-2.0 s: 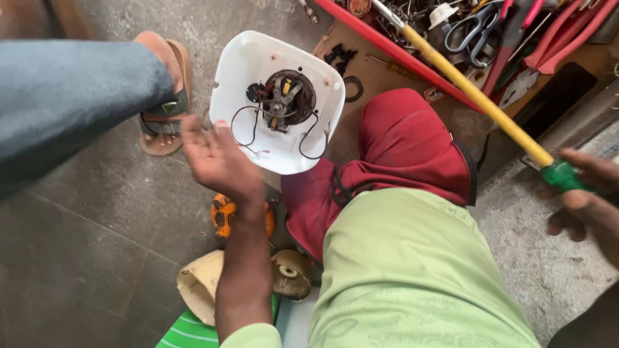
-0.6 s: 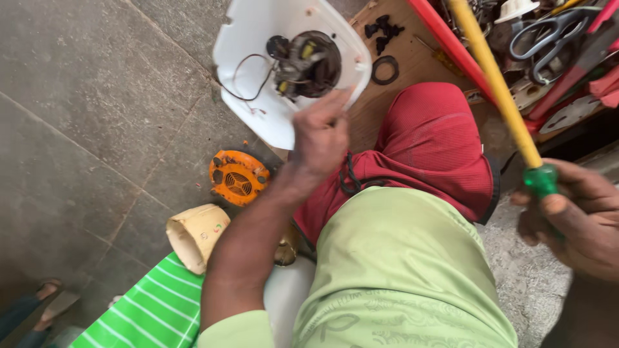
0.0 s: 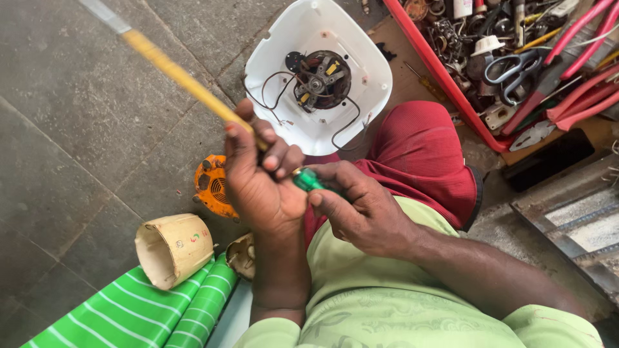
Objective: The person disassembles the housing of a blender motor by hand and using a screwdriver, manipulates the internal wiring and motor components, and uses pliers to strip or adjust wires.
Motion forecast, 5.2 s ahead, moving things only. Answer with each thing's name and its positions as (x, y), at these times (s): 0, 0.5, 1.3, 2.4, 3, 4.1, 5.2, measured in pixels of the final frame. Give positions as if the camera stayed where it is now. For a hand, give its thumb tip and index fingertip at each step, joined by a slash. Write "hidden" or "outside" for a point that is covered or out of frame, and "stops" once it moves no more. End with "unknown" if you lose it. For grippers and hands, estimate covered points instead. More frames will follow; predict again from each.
white and orange blender motor housing: (318, 78) (318, 78) (318, 78) (318, 78) (318, 78) (312, 71) (313, 53)
long yellow screwdriver with green handle: (218, 106) (134, 174) (371, 142) (351, 215) (494, 103) (358, 86) (388, 86)
left hand: (231, 126)/(251, 102) (126, 182)/(147, 143) (136, 238)/(145, 230) (338, 223)/(336, 222) (248, 106)/(222, 96) (275, 92)/(266, 79) (272, 81)/(270, 63)
right hand: (320, 195)/(310, 177) (267, 235)/(272, 211) (396, 177)/(384, 166) (435, 225)/(426, 197) (492, 171)/(483, 154) (389, 98)/(383, 77) (406, 129)/(404, 109)

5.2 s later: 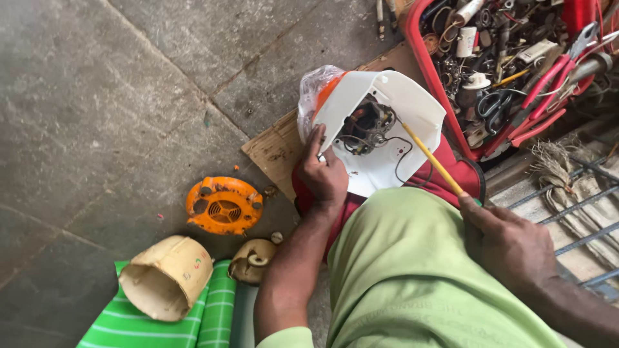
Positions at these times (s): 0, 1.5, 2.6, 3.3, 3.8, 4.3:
white and orange blender motor housing: (372, 128) (375, 134) (382, 130) (395, 124) (398, 126) (391, 135)
long yellow screwdriver with green handle: (445, 175) (444, 192) (433, 193) (447, 183) (472, 186) (460, 198)
left hand: (323, 143)/(322, 126) (347, 140)/(347, 119) (343, 143)/(350, 115) (352, 137)/(362, 110) (356, 134)/(363, 109) (363, 135)/(362, 112)
right hand: (465, 221)/(460, 200) (465, 223)/(462, 210) (466, 239)/(471, 239) (470, 244)/(476, 242) (508, 244)/(492, 227) (483, 237)/(471, 209)

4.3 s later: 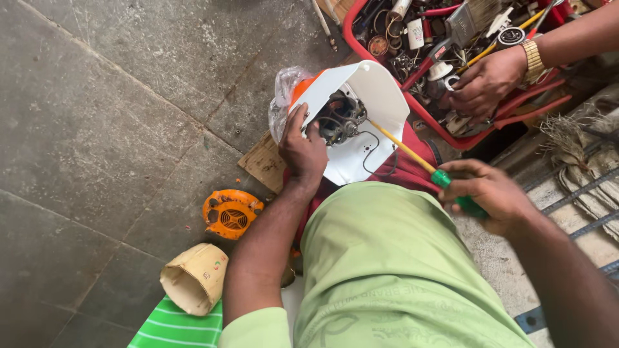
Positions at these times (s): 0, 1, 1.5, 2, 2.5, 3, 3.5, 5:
white and orange blender motor housing: (348, 118) (345, 109) (352, 104) (357, 103) (359, 99) (355, 108) (346, 111) (356, 97)
long yellow screwdriver with green handle: (422, 162) (420, 159) (414, 157) (418, 158) (420, 162) (427, 158) (430, 152) (426, 149)
left hand: (313, 124)/(304, 104) (306, 127)/(307, 99) (310, 128)/(310, 99) (314, 126)/(315, 99) (314, 120)/(316, 96) (319, 116)/(311, 93) (313, 121)/(306, 97) (313, 130)/(312, 99)
right hand: (447, 196)/(438, 171) (459, 212)/(460, 204) (437, 208)/(450, 204) (445, 205)/(449, 207) (454, 218)/(439, 200) (449, 189)/(432, 172) (468, 191)/(472, 168) (477, 214)/(455, 196)

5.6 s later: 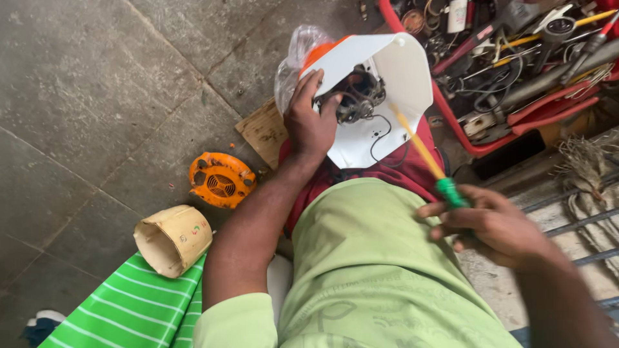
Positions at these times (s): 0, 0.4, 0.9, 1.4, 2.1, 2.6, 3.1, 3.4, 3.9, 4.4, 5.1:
white and orange blender motor housing: (366, 96) (343, 96) (336, 104) (325, 111) (338, 103) (338, 107) (323, 121) (324, 106) (334, 91) (342, 84) (343, 103)
long yellow screwdriver with green handle: (432, 165) (532, 136) (493, 165) (495, 129) (473, 128) (482, 111) (426, 157) (462, 136) (435, 158) (421, 139) (412, 165)
left hand: (337, 99)/(319, 72) (291, 124)/(291, 137) (339, 157)/(335, 143) (296, 135)/(286, 117) (296, 129)/(289, 117) (299, 131)/(292, 118) (284, 125)/(277, 102) (256, 106)/(280, 94) (266, 106)/(286, 97) (264, 104)/(287, 95) (266, 109)/(282, 107)
right hand: (452, 219)/(440, 200) (530, 231)/(544, 195) (544, 212)/(552, 183) (552, 174)/(550, 155) (522, 164)/(509, 143) (526, 126)/(525, 125) (469, 201)/(457, 183) (542, 207)/(537, 194) (469, 227)/(483, 225) (432, 231)/(434, 212) (430, 221)/(423, 185)

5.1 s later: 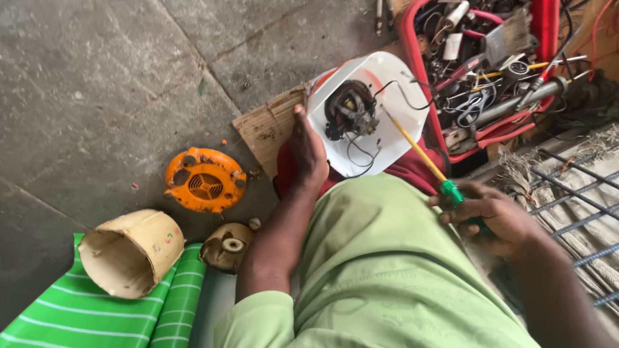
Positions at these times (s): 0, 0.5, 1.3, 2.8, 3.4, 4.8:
white and orange blender motor housing: (366, 113) (359, 108) (380, 103) (389, 104) (378, 107) (381, 93)
long yellow screwdriver with green handle: (434, 170) (504, 165) (461, 172) (457, 180) (439, 182) (435, 163)
left hand: (294, 110)/(299, 110) (307, 126)/(309, 118) (335, 141)/(332, 138) (342, 143)/(336, 140) (355, 89)/(330, 79) (334, 91)/(333, 86)
right hand: (456, 217)/(440, 187) (558, 224)/(559, 202) (493, 200)/(492, 181) (497, 212)/(493, 197) (467, 218)/(471, 198) (461, 193)/(456, 186)

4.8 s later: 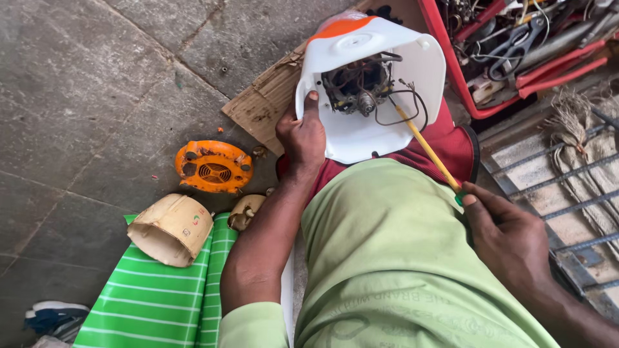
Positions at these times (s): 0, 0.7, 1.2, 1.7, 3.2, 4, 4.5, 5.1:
white and orange blender motor housing: (369, 87) (376, 69) (359, 84) (367, 79) (366, 98) (362, 86) (360, 71) (350, 91)
long yellow screwdriver with green handle: (438, 163) (500, 129) (462, 165) (471, 161) (469, 152) (437, 152) (443, 144) (454, 140)
left hand: (314, 95)/(314, 86) (342, 113)/(347, 102) (308, 128)/(311, 129) (338, 142)/(328, 132) (309, 91)/(301, 63) (302, 98)/(294, 70) (295, 65)/(283, 47) (288, 106)/(279, 92)
right hand: (466, 200)/(463, 187) (549, 177)/(541, 156) (507, 210)/(505, 183) (507, 201)/(506, 179) (502, 216)/(517, 218) (471, 222)/(486, 216) (468, 218)/(475, 214) (496, 220)/(499, 202)

